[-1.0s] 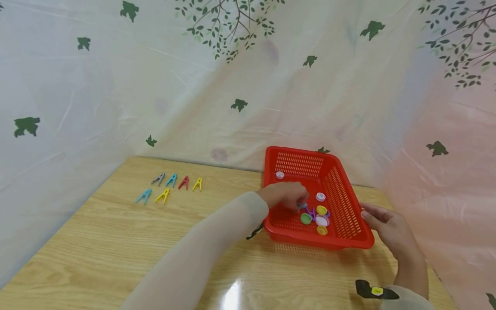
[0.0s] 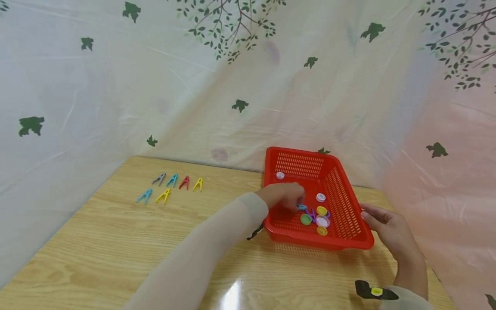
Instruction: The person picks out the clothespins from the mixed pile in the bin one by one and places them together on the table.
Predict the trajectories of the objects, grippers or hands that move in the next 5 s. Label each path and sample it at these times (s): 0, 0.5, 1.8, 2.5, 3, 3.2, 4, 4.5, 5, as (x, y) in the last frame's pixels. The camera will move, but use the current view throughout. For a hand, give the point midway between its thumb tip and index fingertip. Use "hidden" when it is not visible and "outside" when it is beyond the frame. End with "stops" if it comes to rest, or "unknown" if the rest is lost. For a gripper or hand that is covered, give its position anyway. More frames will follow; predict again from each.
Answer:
light blue clothespin: (301, 208) (304, 202) (303, 183) (289, 175) (275, 173) (268, 174) (238, 181) (220, 184) (206, 184)
left hand: (299, 211) (304, 206) (303, 187) (288, 178) (274, 177) (265, 178) (238, 185) (220, 187) (207, 186)

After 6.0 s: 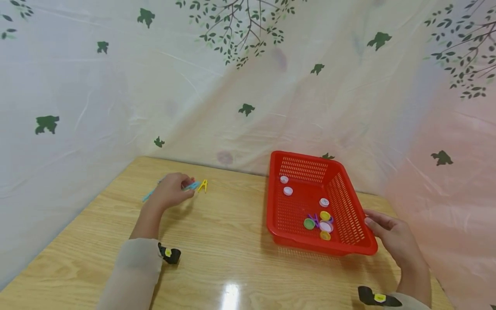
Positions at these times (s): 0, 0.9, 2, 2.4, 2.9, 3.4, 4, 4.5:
light blue clothespin: (192, 186) (187, 190) (186, 195) (186, 197) stops
left hand: (193, 189) (190, 193) (189, 198) (190, 199) (190, 200) (190, 198) (196, 191) (215, 183)

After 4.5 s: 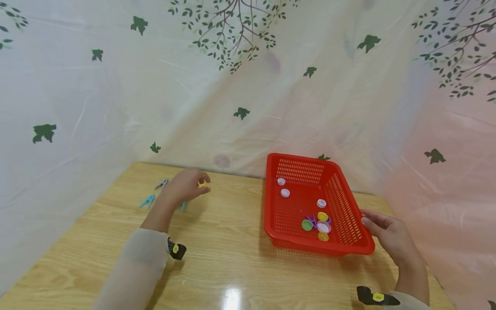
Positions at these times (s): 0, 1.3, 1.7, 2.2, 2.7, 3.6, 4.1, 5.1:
purple clothespin: (312, 221) (312, 221) (312, 221) (312, 221) (312, 221) (310, 221) (305, 220) (314, 207)
left hand: (211, 187) (283, 193) (296, 201) (308, 211) (309, 218) (305, 225) (303, 224) (312, 211)

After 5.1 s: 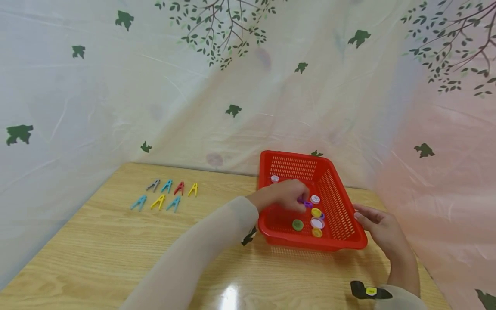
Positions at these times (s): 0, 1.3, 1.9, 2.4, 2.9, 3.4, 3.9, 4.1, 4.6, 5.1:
purple clothespin: (307, 204) (284, 189) (261, 184) (249, 187) (232, 189) (215, 190) (207, 192) (204, 193) (195, 194) (190, 199)
left hand: (305, 208) (283, 191) (261, 188) (250, 190) (233, 193) (216, 195) (208, 197) (206, 198) (198, 199) (192, 204)

